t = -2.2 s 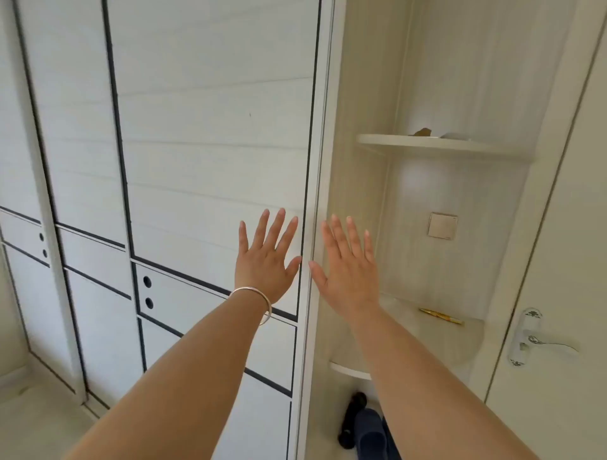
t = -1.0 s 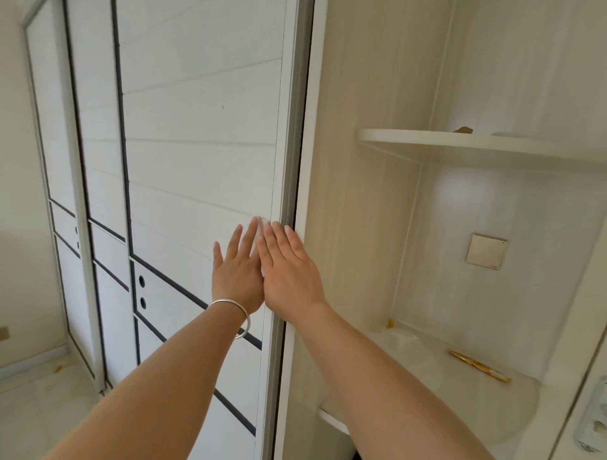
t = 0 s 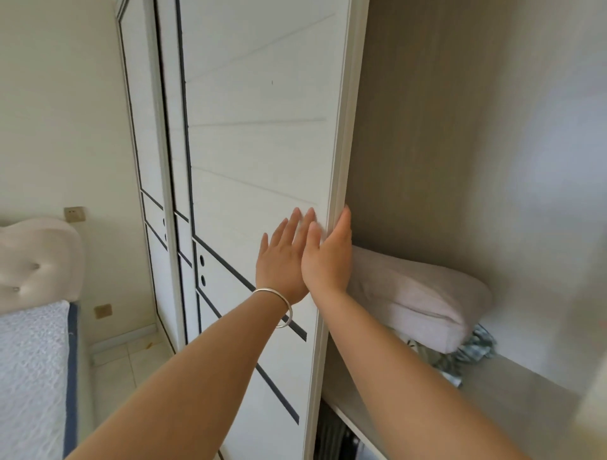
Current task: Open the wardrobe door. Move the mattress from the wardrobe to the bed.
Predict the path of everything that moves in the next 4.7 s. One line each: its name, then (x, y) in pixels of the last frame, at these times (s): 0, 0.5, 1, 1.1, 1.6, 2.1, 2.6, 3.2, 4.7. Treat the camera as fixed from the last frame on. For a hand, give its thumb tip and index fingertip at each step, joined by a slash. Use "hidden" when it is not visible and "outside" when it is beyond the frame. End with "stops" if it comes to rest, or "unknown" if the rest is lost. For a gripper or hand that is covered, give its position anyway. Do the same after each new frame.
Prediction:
white sliding wardrobe door: (256, 180) (219, 178) (209, 174) (209, 174) (196, 170) (196, 170) outside stops
pink foam cushion (mattress) with grey quilted patch: (417, 296) (417, 296) (417, 296) (417, 296) (417, 296) (417, 296) (417, 296) (417, 296) (350, 276)
left hand: (322, 252)/(308, 208) (270, 234)/(264, 202) (239, 218)/(233, 188) (238, 216)/(232, 187) (227, 209)/(220, 182) (229, 208)/(218, 183) (302, 218)/(298, 197) (344, 240)/(317, 237) (285, 245)/(289, 271)
right hand: (319, 218)/(347, 200) (268, 206)/(288, 203) (238, 197)/(256, 194) (235, 196)/(254, 193) (222, 192)/(238, 192) (223, 192)/(239, 193) (300, 203)/(302, 199) (359, 261)/(367, 260) (362, 205)/(379, 219)

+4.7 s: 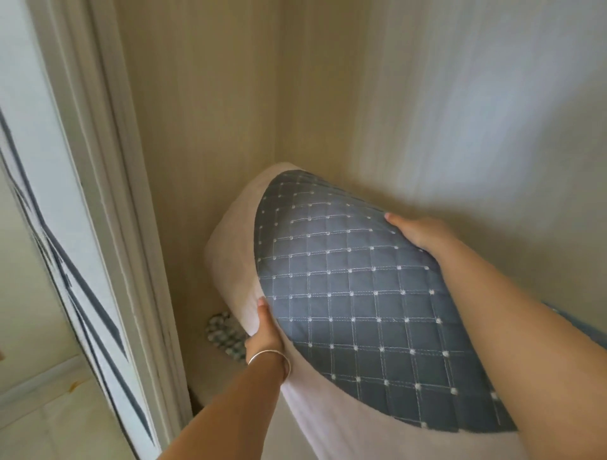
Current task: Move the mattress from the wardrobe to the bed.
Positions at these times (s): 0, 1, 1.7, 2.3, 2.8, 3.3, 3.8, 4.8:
pink foam cushion (mattress) with grey quilted patch: (365, 327) (390, 247) (152, 435) hidden hidden outside outside outside
left hand: (256, 296)/(265, 329) (296, 162)/(297, 170) unknown
right hand: (384, 213)/(405, 230) (567, 224)/(491, 224) (463, 331)/(383, 291) unknown

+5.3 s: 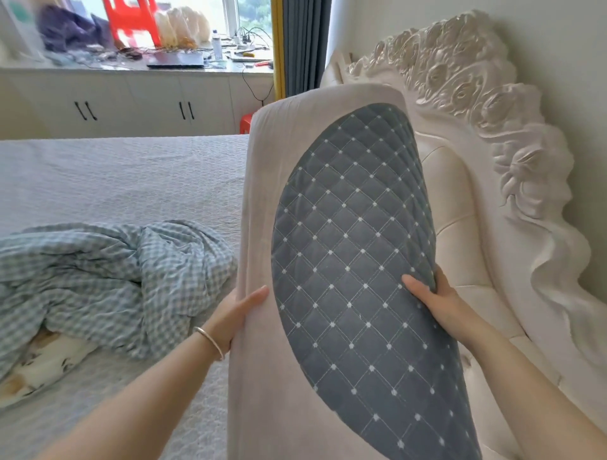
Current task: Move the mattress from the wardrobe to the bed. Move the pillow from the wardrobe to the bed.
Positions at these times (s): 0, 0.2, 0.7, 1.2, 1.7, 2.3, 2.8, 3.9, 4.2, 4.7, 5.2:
pink foam cushion (mattress) with grey quilted patch: (341, 289) (352, 279) (322, 248) (326, 251) (327, 255) (326, 256) (326, 244) stops
left hand: (270, 290)/(269, 287) (294, 274)/(282, 277) (281, 240)/(271, 246) (297, 248)/(293, 252) (312, 241)/(294, 246) (306, 251)/(286, 246) (237, 258)/(232, 255) unknown
right hand: (398, 276)/(412, 258) (396, 273)/(409, 249) (346, 240)/(356, 232) (347, 238)/(353, 238) (347, 241)/(360, 243) (346, 247)/(354, 244) (273, 251)/(273, 249) unknown

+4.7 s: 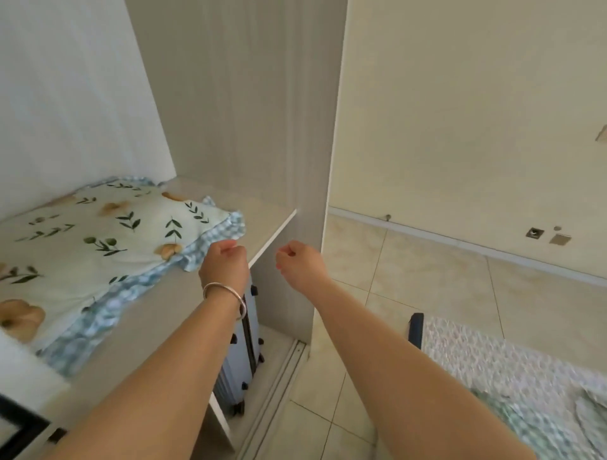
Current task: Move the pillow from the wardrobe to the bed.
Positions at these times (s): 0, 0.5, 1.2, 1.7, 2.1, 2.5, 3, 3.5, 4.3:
floral pillow with checked frill: (95, 251) (95, 251) (95, 251) (95, 251) (92, 229) (83, 239) (117, 212) (219, 157) (354, 156)
left hand: (235, 250)/(235, 240) (163, 229)/(162, 222) (62, 265)/(31, 308) (50, 250)/(35, 313) (65, 276)/(15, 335) (50, 278)/outside (17, 268)/(34, 288) (110, 202)/(63, 225) (352, 174)/(307, 216)
right hand: (283, 254)/(279, 262) (194, 214)/(190, 220) (69, 221)/(58, 224) (46, 221)/(28, 222) (32, 238)/(22, 230) outside/(23, 254) (59, 213)/(67, 233) (127, 145)/(123, 178) (238, 163)/(236, 168)

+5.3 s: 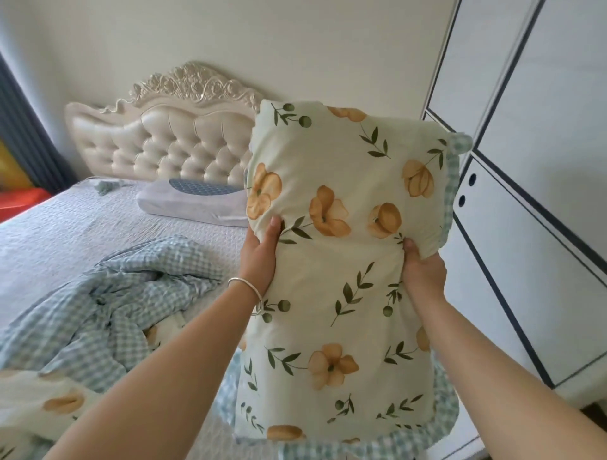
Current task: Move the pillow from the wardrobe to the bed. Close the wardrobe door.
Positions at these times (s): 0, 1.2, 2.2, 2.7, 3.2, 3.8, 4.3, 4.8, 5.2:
floral pillow with checked frill: (341, 280) (291, 153) (242, 174) (221, 184) (215, 194) (217, 187) (212, 185) (212, 185) hidden
left hand: (276, 213)/(270, 210) (267, 136)/(262, 141) (218, 159)/(215, 169) (209, 164)/(195, 176) (204, 174)/(184, 187) (209, 177)/(195, 181) (225, 159)/(225, 158) (265, 199)/(260, 196) (324, 264)/(318, 261)
right hand: (410, 235)/(409, 237) (302, 115)/(302, 121) (253, 153)/(252, 156) (227, 166)/(227, 166) (221, 172)/(221, 172) (226, 167)/(223, 169) (227, 158)/(222, 160) (260, 191)/(257, 198) (303, 247)/(305, 258)

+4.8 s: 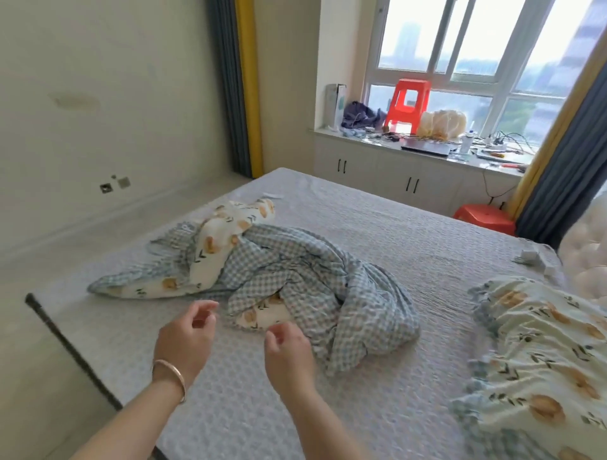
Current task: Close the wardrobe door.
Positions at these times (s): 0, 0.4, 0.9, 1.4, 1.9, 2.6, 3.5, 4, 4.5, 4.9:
left hand: (213, 315)/(220, 307) (14, 332)/(21, 322) outside outside outside unknown
right hand: (270, 330)/(265, 329) (74, 328)/(69, 333) outside outside unknown

